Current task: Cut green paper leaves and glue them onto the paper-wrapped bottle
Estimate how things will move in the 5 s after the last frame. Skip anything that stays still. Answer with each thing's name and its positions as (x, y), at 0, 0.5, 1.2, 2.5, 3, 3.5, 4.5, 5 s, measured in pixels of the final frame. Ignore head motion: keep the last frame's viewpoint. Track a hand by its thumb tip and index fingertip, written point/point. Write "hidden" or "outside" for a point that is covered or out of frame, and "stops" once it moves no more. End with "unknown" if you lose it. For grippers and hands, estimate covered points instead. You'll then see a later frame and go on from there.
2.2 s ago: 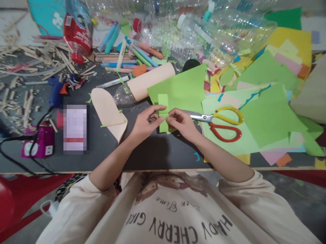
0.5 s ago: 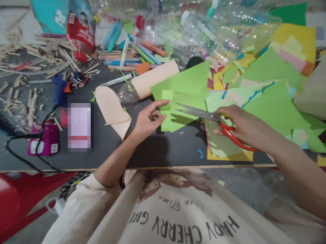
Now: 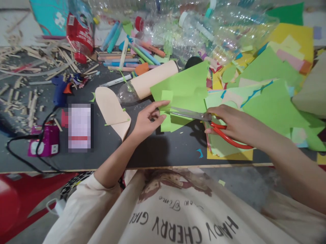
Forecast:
scissors with red and yellow handles: (209, 118) (202, 120) (203, 121) (204, 121) (208, 121) (230, 111) stops
small green paper piece: (166, 123) (168, 126) (167, 125) (167, 125) (166, 124) (166, 122) (169, 117) (169, 119)
small green paper piece: (167, 98) (172, 101) (171, 100) (171, 101) (167, 99) (164, 97) (163, 110) hidden
left hand: (167, 115)/(169, 104) (169, 119)/(173, 108) (169, 118)/(172, 107) (167, 119)/(173, 108) (166, 116)/(171, 105) (164, 114)/(168, 103) (166, 111)/(166, 112) (170, 118)/(159, 126)
right hand: (205, 129)/(204, 117) (197, 131)/(197, 118) (200, 132)/(198, 119) (200, 132)/(198, 119) (205, 130)/(203, 120) (233, 119)/(232, 110) (175, 109)/(181, 109) (178, 106)/(180, 111)

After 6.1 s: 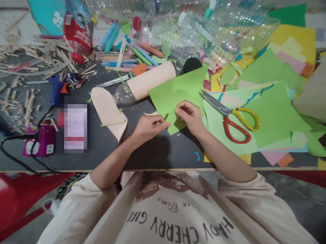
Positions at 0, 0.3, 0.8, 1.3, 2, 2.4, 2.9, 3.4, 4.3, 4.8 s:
plastic bottle wrapped in peach paper: (145, 83) (145, 83) (145, 83) (145, 83) (144, 85) (145, 103) (141, 65) (158, 84) (150, 77) (150, 77)
black pen: hidden hidden hidden hidden hidden hidden hidden (166, 103) (200, 103) (200, 110)
peach paper cutout with green strips: (109, 113) (109, 113) (109, 113) (109, 113) (109, 113) (107, 138) (114, 136) stops
large green paper sheet: (180, 96) (180, 96) (180, 96) (180, 96) (180, 96) (190, 107) (173, 109) (179, 115) (178, 94) (178, 94)
left hand: (168, 121)/(161, 129) (165, 121)/(168, 115) (171, 143)/(175, 134) (169, 139)/(170, 130) (167, 139)/(169, 132) (167, 139)/(169, 131) (165, 139)/(170, 132) (165, 139)/(169, 132) (166, 138)/(169, 132) (165, 136)/(168, 130)
right hand: (173, 109)/(178, 113) (173, 110)/(177, 114) (171, 117)/(175, 119) (172, 118)/(174, 120) (149, 94)/(140, 72) (153, 109)/(142, 92) (164, 79)/(167, 83) (170, 93)/(175, 96) (180, 96)/(170, 100) (181, 103)/(174, 107)

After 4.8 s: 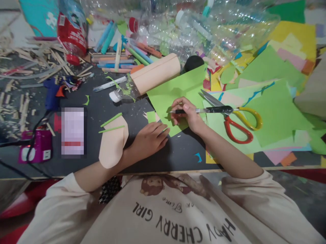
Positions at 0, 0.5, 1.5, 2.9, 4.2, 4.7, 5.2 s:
black pen: (201, 110) (201, 111) (191, 124) (188, 125) (188, 127) (192, 124) (192, 124)
right hand: (181, 104)/(173, 108) (175, 105)/(175, 111) (166, 123)/(168, 123) (166, 125)/(169, 126) (167, 124)/(168, 125) (170, 120)/(171, 122) (171, 120)/(173, 123)

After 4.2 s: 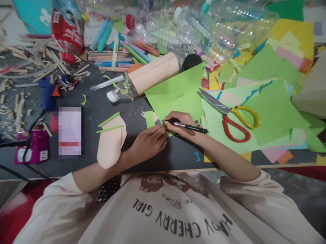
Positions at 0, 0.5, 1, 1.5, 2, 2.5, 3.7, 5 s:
black pen: (186, 126) (190, 124) (190, 123) (191, 122) (194, 120) (193, 120) (195, 117) (193, 127)
left hand: (165, 140)/(168, 133) (166, 140)/(168, 133) (166, 140)/(168, 133) (165, 140)/(168, 133) (165, 140)/(168, 132) (165, 140)/(169, 132) (164, 140)/(169, 133) (149, 118)/(152, 115)
right hand: (165, 123)/(166, 125) (168, 120)/(170, 122) (169, 119)/(171, 122) (169, 119)/(172, 121) (171, 119)/(173, 121) (171, 119)/(173, 121) (172, 119)/(174, 120) (170, 120)/(164, 119)

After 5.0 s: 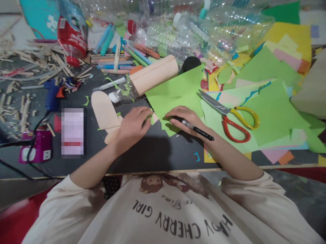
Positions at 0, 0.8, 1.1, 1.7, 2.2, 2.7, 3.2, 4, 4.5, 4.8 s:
small green paper piece: (165, 122) (164, 117) (158, 122) (168, 118) (168, 118) (166, 118) (164, 118) (164, 118) stops
small green paper piece: (152, 120) (149, 118) (148, 116) (158, 119) (159, 120) (158, 120) (159, 119) stops
black pen: (193, 127) (185, 128) (185, 137) (186, 127) (185, 127) (181, 127) (180, 127) (179, 126) (178, 126) (199, 118)
left hand: (149, 119)/(153, 115) (148, 117)/(147, 110) (148, 117)/(146, 110) (159, 131)/(157, 131) (158, 130)/(161, 123) (158, 129)/(160, 126) (159, 129)/(160, 127) (158, 129)/(160, 127) (161, 133)/(164, 126) (160, 133)/(165, 126)
right hand: (170, 121)/(164, 120) (167, 120)/(166, 114) (165, 127)/(159, 126) (170, 119)/(170, 117) (169, 118)/(169, 117) (168, 119)/(166, 118) (168, 116)/(164, 117) (168, 116)/(164, 117) (167, 116)/(165, 116) (179, 105)/(172, 108)

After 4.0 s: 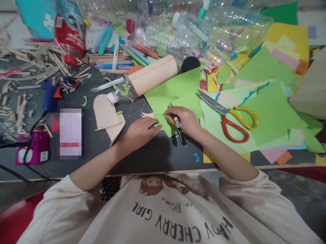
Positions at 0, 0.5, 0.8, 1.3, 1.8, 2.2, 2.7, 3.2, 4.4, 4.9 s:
black pen: (178, 126) (177, 127) (198, 118) (189, 119) (187, 119) (188, 119) (187, 120) (190, 118) (197, 114) (193, 115)
right hand: (167, 116)/(164, 117) (166, 117)/(164, 116) (178, 105)/(171, 108) (165, 117)/(166, 118) (166, 117)/(167, 122) (166, 117)/(166, 121) (167, 116)/(167, 121) (170, 114)/(170, 119) (174, 112)/(177, 118) (172, 113)/(174, 117)

